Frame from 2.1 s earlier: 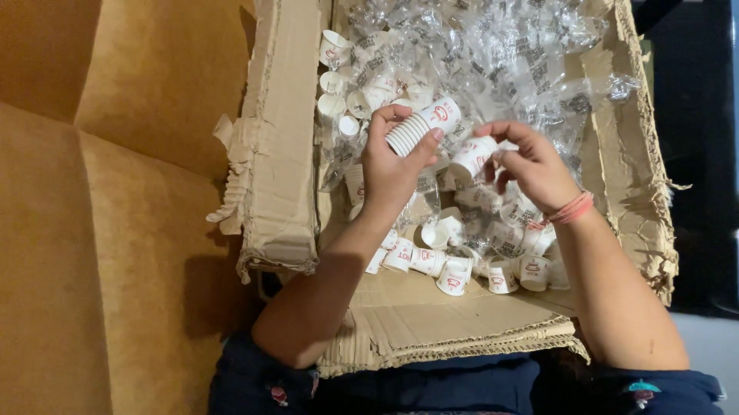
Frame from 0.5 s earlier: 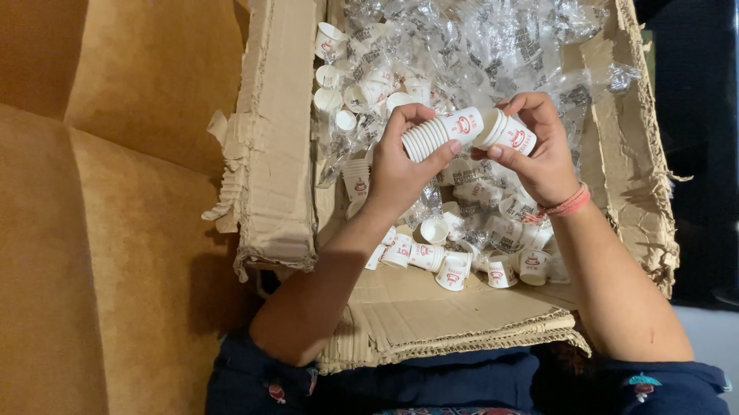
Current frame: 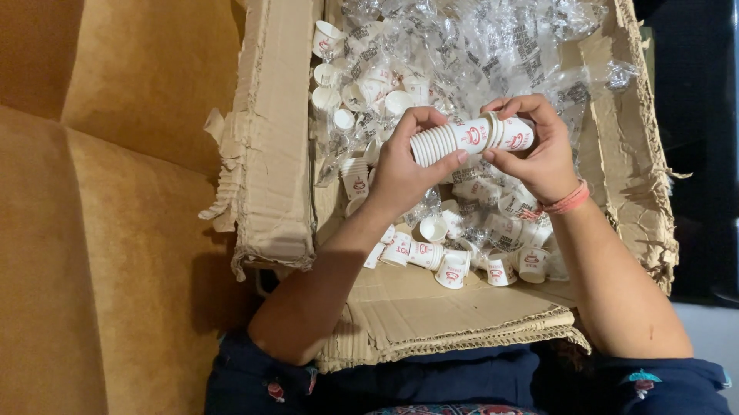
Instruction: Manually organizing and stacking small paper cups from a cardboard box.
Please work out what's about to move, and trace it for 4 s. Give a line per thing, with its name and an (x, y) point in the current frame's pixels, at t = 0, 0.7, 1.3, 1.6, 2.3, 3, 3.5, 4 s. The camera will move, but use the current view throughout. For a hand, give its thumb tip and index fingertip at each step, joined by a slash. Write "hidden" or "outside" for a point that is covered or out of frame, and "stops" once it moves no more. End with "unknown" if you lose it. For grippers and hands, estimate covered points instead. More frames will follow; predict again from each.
tall stack of white paper cups: (450, 141) (451, 149) (459, 157) (461, 158) (460, 145) (457, 164) (448, 130) (453, 153)
short stack of white paper cups: (510, 133) (501, 148) hidden hidden hidden hidden hidden hidden
left hand: (463, 156)/(442, 123) (470, 167)/(452, 132) (476, 176)/(459, 135) (475, 175)/(453, 141) (467, 164)/(441, 130) (470, 173)/(449, 130) (446, 152)/(416, 99) (456, 151)/(444, 123)
right hand: (485, 155)/(505, 116) (477, 172)/(487, 135) (476, 181)/(478, 145) (476, 181)/(478, 147) (480, 166)/(498, 131) (478, 167)/(473, 137) (465, 155)/(496, 74) (455, 178)/(464, 124)

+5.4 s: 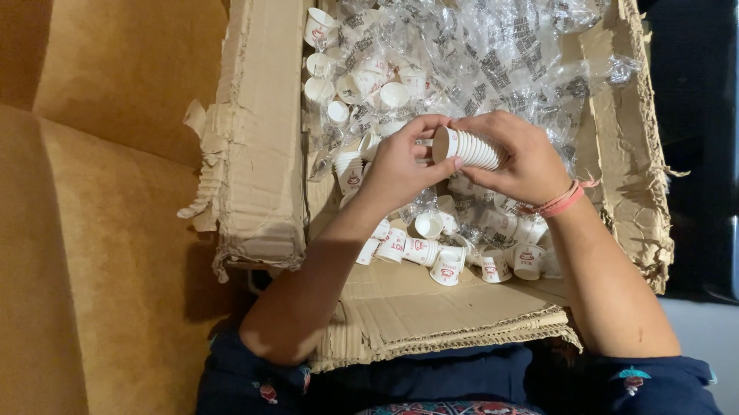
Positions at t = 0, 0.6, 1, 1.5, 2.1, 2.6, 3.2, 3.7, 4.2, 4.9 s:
left hand: (457, 163)/(449, 122) (444, 164)/(451, 120) (460, 170)/(449, 118) (457, 169)/(447, 123) (461, 169)/(443, 114) (455, 168)/(449, 120) (456, 168)/(444, 117) (467, 174)/(449, 116) (454, 170)/(445, 118) (455, 174)/(446, 119)

